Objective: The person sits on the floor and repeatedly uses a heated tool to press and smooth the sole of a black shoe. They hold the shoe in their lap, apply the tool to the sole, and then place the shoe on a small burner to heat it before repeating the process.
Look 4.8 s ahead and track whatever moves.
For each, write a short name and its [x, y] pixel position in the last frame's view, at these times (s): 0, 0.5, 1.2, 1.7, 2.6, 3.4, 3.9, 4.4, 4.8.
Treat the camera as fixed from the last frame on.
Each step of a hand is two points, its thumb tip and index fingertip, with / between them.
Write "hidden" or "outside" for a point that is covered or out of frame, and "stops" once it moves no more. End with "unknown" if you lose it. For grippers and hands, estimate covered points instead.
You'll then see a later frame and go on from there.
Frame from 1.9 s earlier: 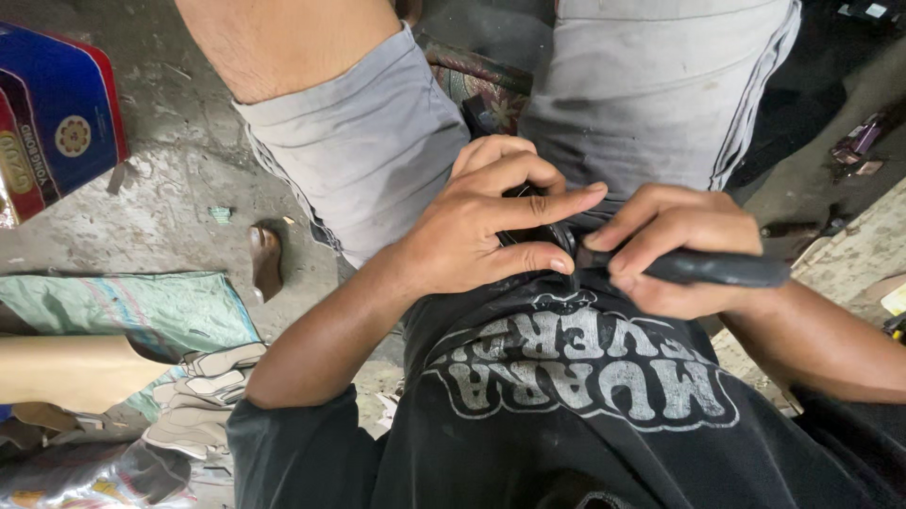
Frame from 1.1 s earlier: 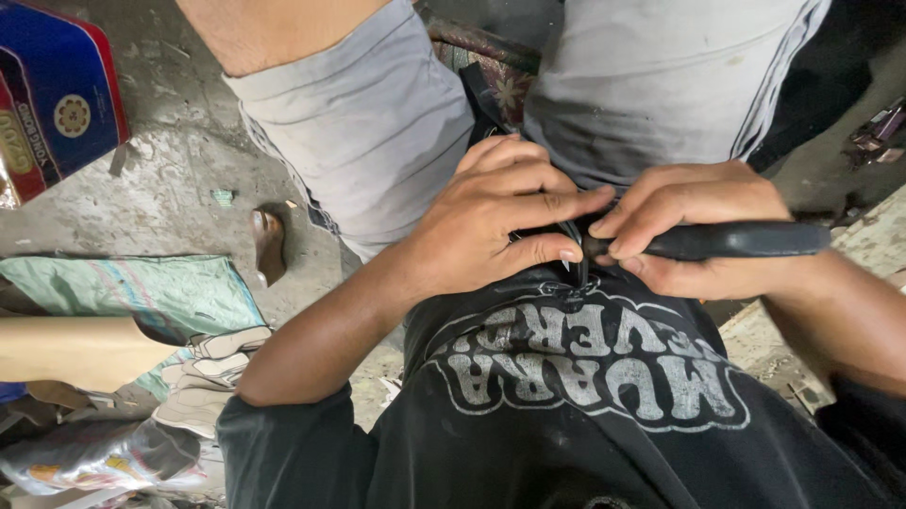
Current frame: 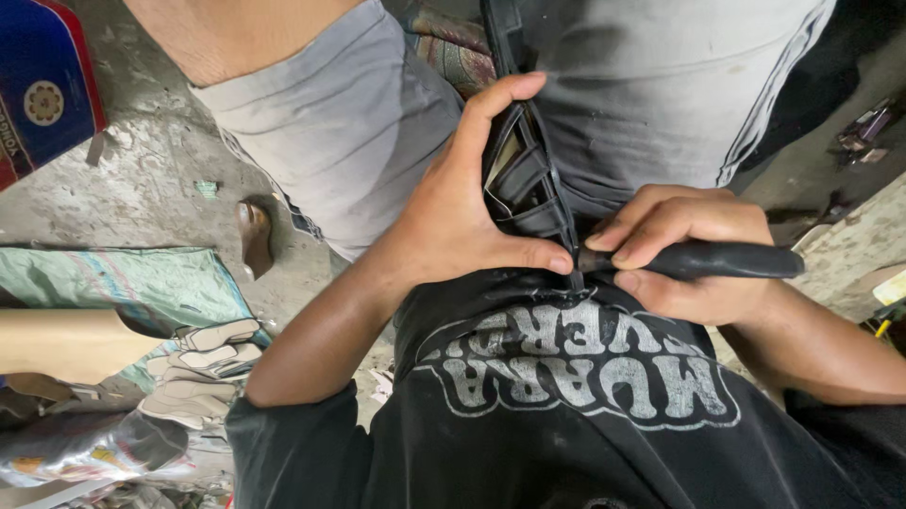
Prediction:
black strapped sandal: [529, 156] [537, 163] [537, 151] [547, 174] [551, 180] [570, 183] [604, 182] [607, 195] [617, 209]
black-handled shoemaking tool: [697, 260] [699, 268] [703, 293] [712, 278] [725, 263] [731, 257] [764, 241] [744, 246] [766, 260]
left hand: [568, 265]/[524, 86] [567, 271]/[541, 114] [576, 291]/[513, 79] [561, 281]/[548, 171] [515, 242]/[519, 94] [556, 263]/[552, 114] [560, 242]/[549, 48] [558, 238]/[557, 88] [569, 249]/[583, 102]
right hand: [619, 278]/[629, 258] [618, 280]/[626, 263] [623, 302]/[628, 289] [625, 294]/[632, 281] [643, 298]/[647, 277] [635, 287]/[641, 273] [646, 272]/[649, 252] [642, 263]/[655, 241] [650, 275]/[649, 259]

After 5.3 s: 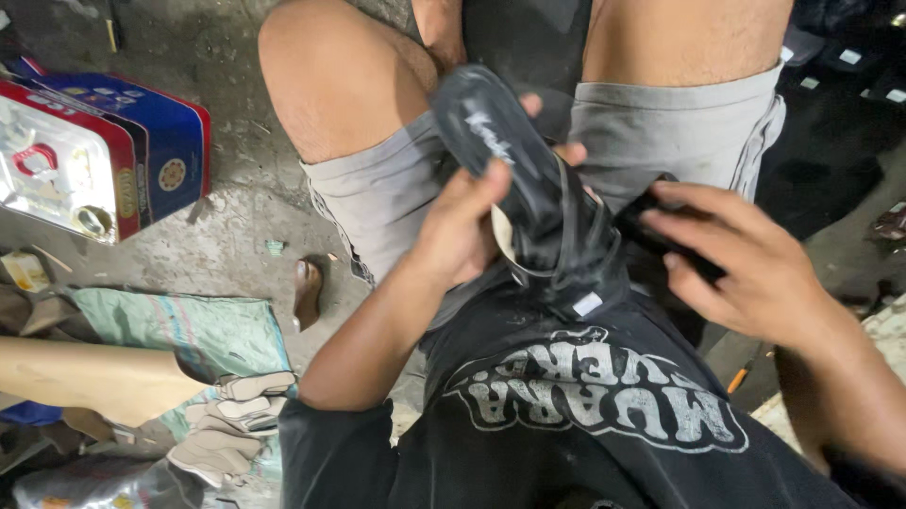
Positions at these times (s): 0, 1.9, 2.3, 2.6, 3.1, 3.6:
black strapped sandal: [535, 195] outside outside stops
black-handled shoemaking tool: [679, 240] [737, 224] stops
black strapped sandal: hidden hidden [817, 289] [817, 289] [794, 325] [795, 328]
left hand: [498, 161]/[539, 89] outside outside outside outside outside
right hand: [667, 253]/[654, 203] outside unknown

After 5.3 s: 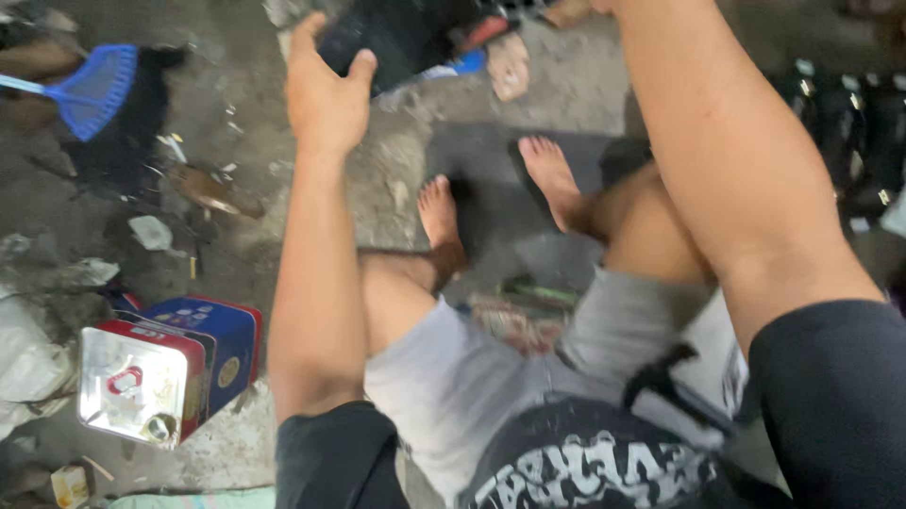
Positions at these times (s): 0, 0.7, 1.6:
black strapped sandal: [403, 35] [446, 14] outside
left hand: [370, 50]/[313, 8] [379, 46]/[350, 27] outside
right hand: [490, 26]/outside [509, 6]/outside outside

